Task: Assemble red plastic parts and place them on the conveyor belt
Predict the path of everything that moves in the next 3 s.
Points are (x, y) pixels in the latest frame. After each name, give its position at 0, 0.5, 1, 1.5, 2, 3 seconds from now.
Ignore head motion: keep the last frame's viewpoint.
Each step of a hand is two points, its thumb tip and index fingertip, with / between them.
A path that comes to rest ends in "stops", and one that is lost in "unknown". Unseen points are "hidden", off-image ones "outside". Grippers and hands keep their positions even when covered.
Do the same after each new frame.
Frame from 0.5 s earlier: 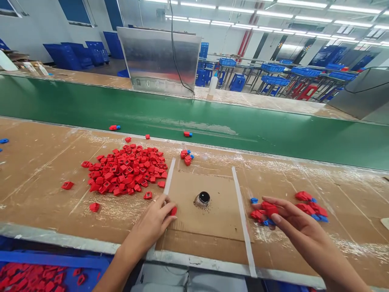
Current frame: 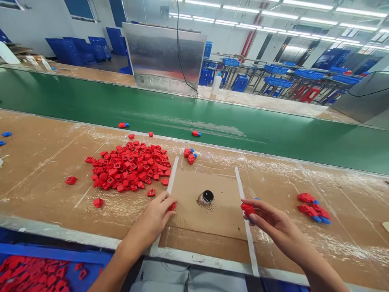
red plastic part with blue tip: (247, 210) (226, 196) (216, 196) (214, 195) (213, 195) (201, 219)
small red plastic cap: (172, 207) (195, 217) (195, 220) (192, 217) (193, 218) (197, 223)
left hand: (173, 209)/(180, 207) (202, 224)/(200, 216) (198, 225)/(201, 215) (196, 224)/(196, 213) (197, 225)/(198, 217) (202, 231)/(205, 222)
right hand: (250, 213)/(241, 201) (229, 200)/(224, 193) (220, 200)/(213, 192) (219, 200)/(211, 192) (218, 200)/(212, 190) (207, 226)/(200, 214)

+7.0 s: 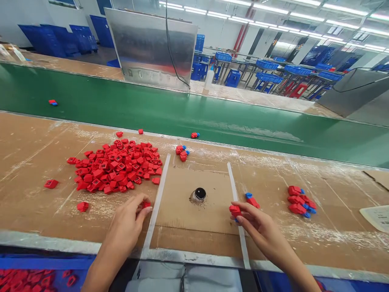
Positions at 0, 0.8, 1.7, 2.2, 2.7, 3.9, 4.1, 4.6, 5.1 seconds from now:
red plastic part with blue tip: (235, 211) (210, 195) (207, 196) (207, 197) (207, 196) (191, 222) (189, 223) (185, 226) (194, 223)
small red plastic cap: (146, 205) (184, 214) (185, 219) (185, 219) (185, 220) (187, 224) (186, 225) (184, 229) (188, 225)
left hand: (149, 204)/(150, 206) (191, 220)/(186, 212) (192, 225)/(187, 218) (190, 225)/(187, 218) (190, 227)/(189, 215) (192, 234)/(194, 219) (190, 232)/(195, 222) (188, 234)/(195, 230) (191, 231)/(194, 213)
right hand: (238, 216)/(231, 205) (214, 199)/(208, 190) (211, 200)/(205, 192) (210, 200)/(205, 192) (211, 200)/(205, 191) (199, 227)/(191, 217) (198, 229)/(189, 221) (195, 231)/(189, 234) (198, 226)/(195, 222)

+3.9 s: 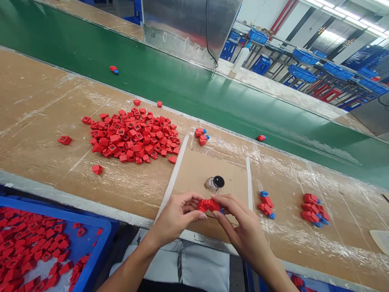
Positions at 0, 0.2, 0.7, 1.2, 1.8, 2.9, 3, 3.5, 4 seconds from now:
red plastic part with blue tip: (213, 205) (212, 207) (206, 209) (211, 207) (323, 211) hidden hidden hidden hidden
red plastic part with blue tip: (261, 138) (261, 138) (261, 138) (261, 138) (261, 138) (319, 159) (326, 161) (271, 205) (255, 188)
small red plastic cap: hidden hidden hidden hidden (174, 155) (177, 181) (185, 187) (198, 188) (196, 192)
left hand: (208, 217)/(210, 203) (206, 215)/(211, 206) (202, 215)/(209, 213) (207, 213)/(209, 197) (177, 156)/(179, 155) (186, 186)/(185, 177) (194, 192)/(194, 182) (204, 195)/(208, 183) (203, 199)/(201, 186)
right hand: (216, 211)/(210, 200) (214, 213)/(207, 204) (211, 215)/(204, 216) (216, 211)/(211, 206) (330, 205)/(323, 203) unknown

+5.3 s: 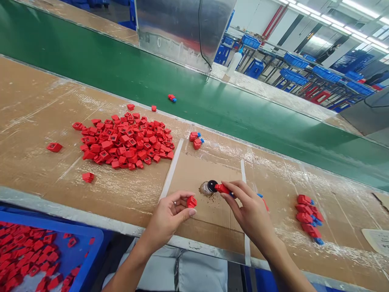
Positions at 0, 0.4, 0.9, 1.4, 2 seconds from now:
red plastic part with blue tip: (223, 189) (222, 188) (214, 193) (202, 202) (195, 210)
small red plastic cap: (191, 202) (192, 202) (191, 201) (192, 204) (189, 210)
left hand: (196, 209)/(196, 196) (196, 210)/(196, 196) (195, 208)/(194, 196) (197, 212)/(198, 199) (196, 216)/(201, 208)
right hand: (224, 193)/(219, 184) (225, 192)/(219, 183) (217, 197)/(211, 187) (205, 206)/(201, 197) (201, 213)/(194, 212)

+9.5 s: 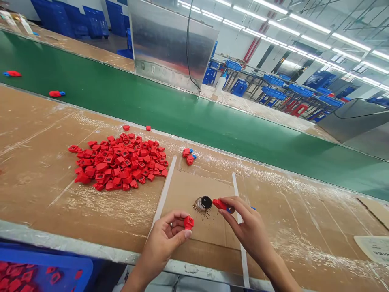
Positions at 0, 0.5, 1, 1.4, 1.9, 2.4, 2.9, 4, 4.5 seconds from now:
red plastic part with blue tip: (221, 204) (218, 206) (217, 206) (216, 207) (212, 217) (202, 229) (196, 234) hidden hidden
small red plastic cap: (189, 222) (191, 227) (190, 228) (190, 228) (191, 228) (193, 230) (189, 235) hidden hidden
left hand: (191, 230)/(189, 218) (194, 235)/(191, 224) (195, 236)/(190, 225) (194, 238)/(190, 226) (194, 237)/(194, 222) (196, 239)/(198, 227) (195, 240)/(200, 234) (156, 166)/(160, 167) (160, 161)/(166, 162)
right hand: (223, 209)/(219, 202) (219, 211)/(216, 205) (217, 212)/(215, 205) (218, 212)/(214, 206) (214, 223)/(211, 214) (206, 235)/(201, 226) (202, 239)/(195, 239) unknown

